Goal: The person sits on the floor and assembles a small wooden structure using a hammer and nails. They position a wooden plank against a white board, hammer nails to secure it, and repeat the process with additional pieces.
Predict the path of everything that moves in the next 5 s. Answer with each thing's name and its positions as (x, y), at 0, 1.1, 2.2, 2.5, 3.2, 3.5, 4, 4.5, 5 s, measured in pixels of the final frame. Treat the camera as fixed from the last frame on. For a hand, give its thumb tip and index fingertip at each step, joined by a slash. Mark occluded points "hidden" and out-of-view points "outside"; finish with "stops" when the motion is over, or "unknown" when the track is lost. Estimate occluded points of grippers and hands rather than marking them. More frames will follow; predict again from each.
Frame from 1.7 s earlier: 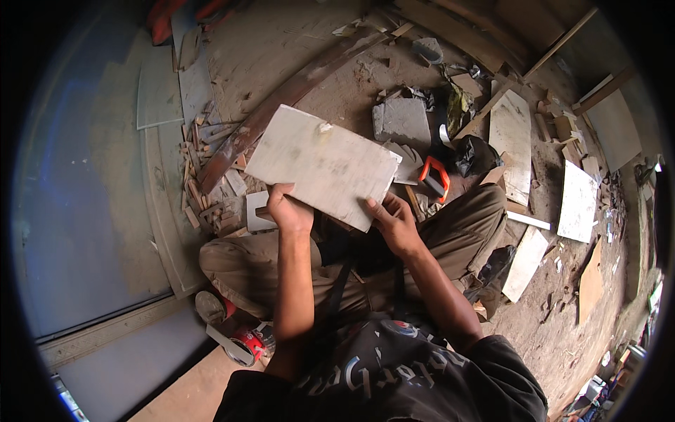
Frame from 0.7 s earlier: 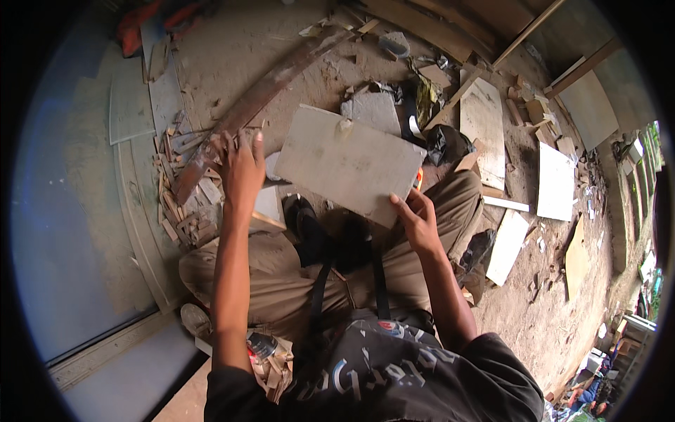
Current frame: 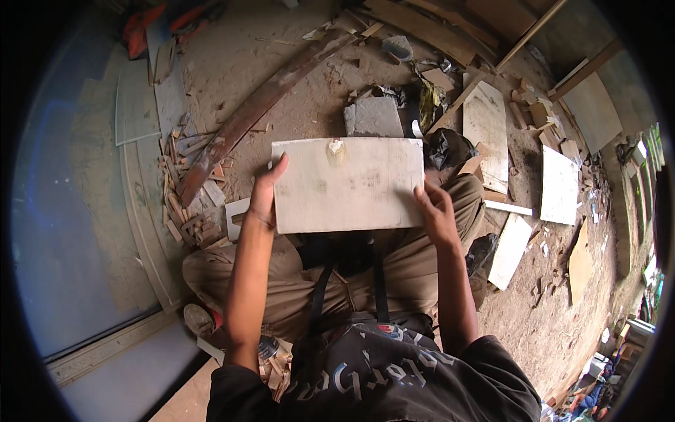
large white rectangular board: (348, 185) (344, 166) (340, 201) (338, 207) (353, 204) (338, 197) (311, 196) (333, 164) (350, 189)
left hand: (284, 155)/(311, 154) (275, 184)/(314, 164) (313, 232)/(320, 195) (319, 230)/(319, 204) (331, 237)/(335, 216) (300, 239)/(301, 209) (261, 219)/(279, 200) (278, 193)/(291, 178) (316, 167)/(298, 152)
right hand: (416, 188)/(409, 180) (334, 272)/(327, 223) (355, 179)/(353, 144) (347, 200)/(337, 172) (368, 187)/(364, 183) (429, 146)/(426, 142) (359, 173)/(367, 146) (370, 171)/(361, 185) (381, 185)/(385, 204)

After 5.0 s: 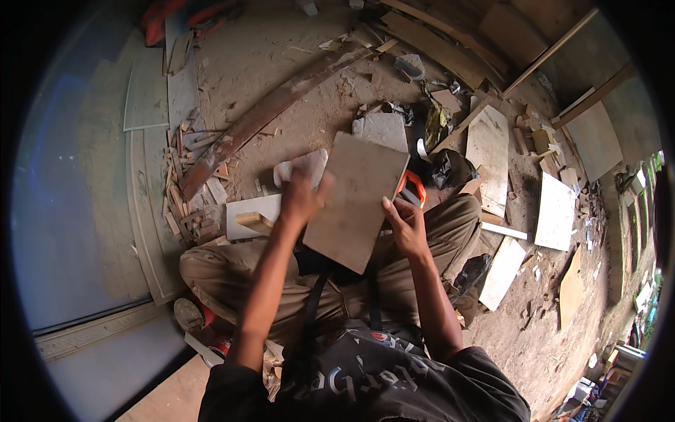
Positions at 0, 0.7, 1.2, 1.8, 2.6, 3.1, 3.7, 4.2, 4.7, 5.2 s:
large white rectangular board: (355, 202) (361, 192) (332, 211) (290, 174) (353, 205) (390, 198) (377, 193) (372, 196) (366, 200) (358, 192)
left hand: (325, 176)/(309, 160) (333, 214)/(333, 183) (319, 221)/(321, 186) (274, 194)/(280, 167) (310, 190)/(308, 179) (356, 198)/(354, 173) (316, 175)/(306, 154) (301, 180)/(303, 166) (256, 174)/(266, 179) (280, 214)/(250, 208)
right hand: (386, 200)/(388, 219) (325, 242)/(317, 197) (340, 206)/(338, 168) (400, 204)/(410, 185) (380, 225)/(399, 215) (387, 224)/(402, 210) (402, 217)/(411, 206) (399, 219)/(406, 207) (394, 215)/(397, 209) (381, 200)/(379, 208)

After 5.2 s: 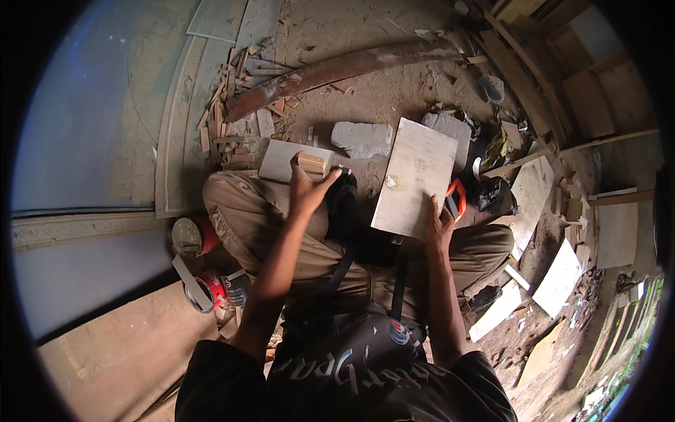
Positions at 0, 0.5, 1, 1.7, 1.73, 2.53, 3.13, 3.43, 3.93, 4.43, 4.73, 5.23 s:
large white rectangular board: (416, 179) (428, 178) (437, 179) (408, 180) (406, 177) (380, 175) (378, 172) (378, 172) (380, 172) (399, 164) (429, 160) (436, 162)
wooden plank with small white board attached: (306, 164) (285, 148) (363, 111) (352, 112) (352, 109) (358, 113) (352, 114) (352, 114) (354, 113) (397, 93) (405, 83) (405, 93)
left hand: (332, 169)/(302, 151) (275, 144)/(258, 123) (345, 92)/(353, 69) (360, 111)/(353, 118) (360, 109)/(353, 118) (365, 139)/(352, 135) (359, 143)/(348, 139) (360, 144)/(347, 139) (364, 135)/(347, 144) (392, 114)/(372, 113) (418, 96)/(394, 86) (400, 98)/(386, 88)
right hand: (436, 196)/(428, 202) (445, 198)/(436, 201) (454, 202)/(443, 204) (425, 193)/(421, 205) (423, 192)/(419, 203) (395, 186)/(393, 194) (393, 182)/(391, 192) (395, 182)/(390, 192) (397, 183)/(393, 190) (420, 173)/(418, 184) (448, 167)/(432, 170) (456, 178)/(439, 182)

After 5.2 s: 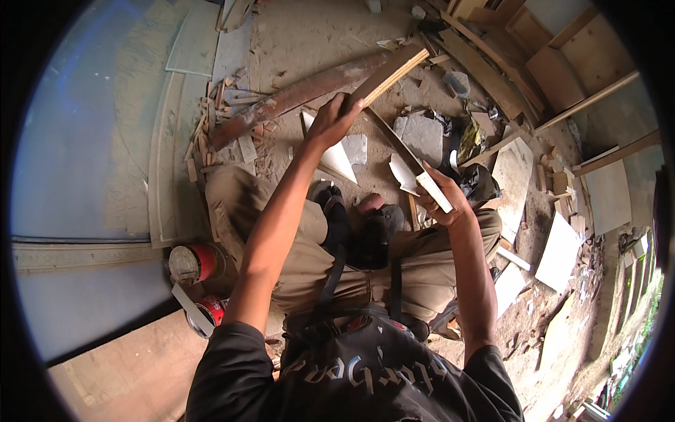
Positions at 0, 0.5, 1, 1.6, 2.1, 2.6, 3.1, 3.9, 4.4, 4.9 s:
large white rectangular board: (406, 155) (391, 160) (373, 164) (370, 162) (360, 173) (385, 145) (390, 157) (372, 178) (407, 176) (405, 183)
wooden plank with small white board attached: (364, 95) (346, 100) (326, 113) (320, 119) (309, 103) (330, 102) (340, 104) (326, 116) (353, 122) (358, 117)
left hand: (362, 102)/(350, 97) (345, 113)/(338, 110) (323, 121)/(328, 120) (308, 109)/(334, 121) (307, 120)/(322, 122) (329, 89)/(335, 111) (342, 103)/(336, 117) (324, 127)/(331, 127) (356, 109)/(341, 126) (362, 116)/(345, 129)
right hand: (428, 166)/(413, 173) (415, 164)/(402, 178) (399, 163)/(387, 174) (396, 160)/(381, 168) (386, 168)/(387, 174) (413, 145)/(399, 153) (418, 156)/(405, 163) (398, 180)/(388, 187) (434, 180)/(416, 188) (429, 187)/(410, 189)

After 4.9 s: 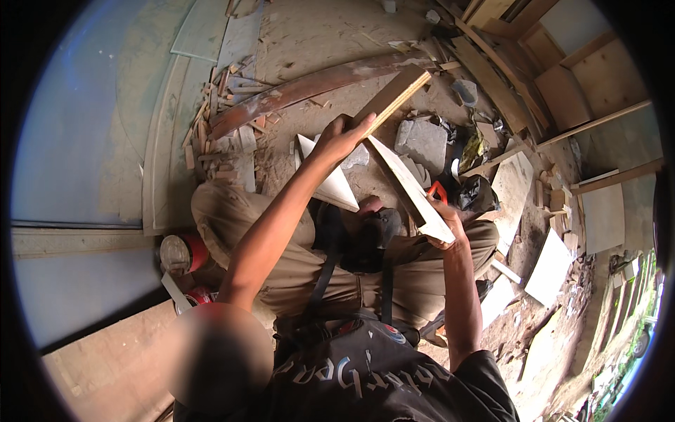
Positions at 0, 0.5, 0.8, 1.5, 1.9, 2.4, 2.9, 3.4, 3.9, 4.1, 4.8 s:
large white rectangular board: (409, 190) (393, 192) (389, 192) (389, 189) (383, 195) (369, 198) (360, 197) (306, 116) (305, 131) (322, 150) (365, 189)
wooden plank with small white board attached: (369, 118) (359, 119) (351, 119) (350, 115) (342, 120) (315, 122) (312, 119) (295, 80) (301, 84) (295, 88) (306, 110)
left hand: (374, 118)/(354, 129) (359, 122)/(350, 131) (354, 123)/(344, 132) (355, 121)/(347, 130) (355, 138)/(343, 132) (331, 152)/(333, 143) (327, 150)/(327, 139) (302, 94)/(311, 96) (306, 104)/(317, 104) (310, 116)/(330, 113) (314, 131)/(325, 121)
right hand: (433, 196)/(413, 196) (420, 198)/(406, 204) (416, 196)/(404, 201) (415, 195)/(401, 200) (406, 199)/(395, 201) (392, 203)/(387, 202) (386, 202)/(378, 202) (353, 80)/(318, 108) (360, 90)/(324, 111) (359, 116)/(328, 131) (397, 183)/(381, 181)

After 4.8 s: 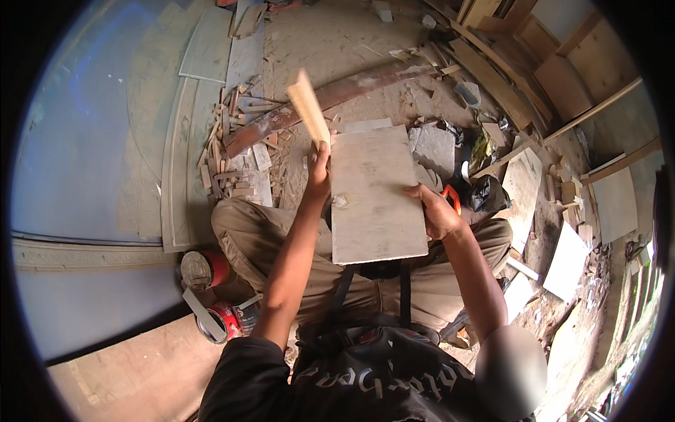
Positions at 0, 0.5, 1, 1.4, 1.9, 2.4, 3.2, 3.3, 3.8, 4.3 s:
large white rectangular board: (377, 195) (370, 177) (373, 172) (373, 186) (381, 196) (372, 184) stops
wooden plank with small white board attached: (315, 124) (344, 101) (355, 110) (355, 140) (368, 150) (367, 150) (362, 151) (361, 151) (361, 149) (367, 147)
left hand: (324, 144)/(334, 134) (351, 113)/(337, 102) (365, 118)/(346, 113) (366, 147)/(347, 131) (377, 157)/(359, 141) (372, 152)/(364, 137) (365, 166)/(353, 148) (365, 165)/(355, 149) (365, 156)/(351, 144) (365, 150)/(356, 146)
right hand: (406, 188)/(391, 188) (386, 182)/(378, 166) (382, 173)/(370, 164) (376, 181)/(366, 178) (384, 176)/(378, 187) (381, 143)/(380, 144) (381, 138)/(378, 139) stops

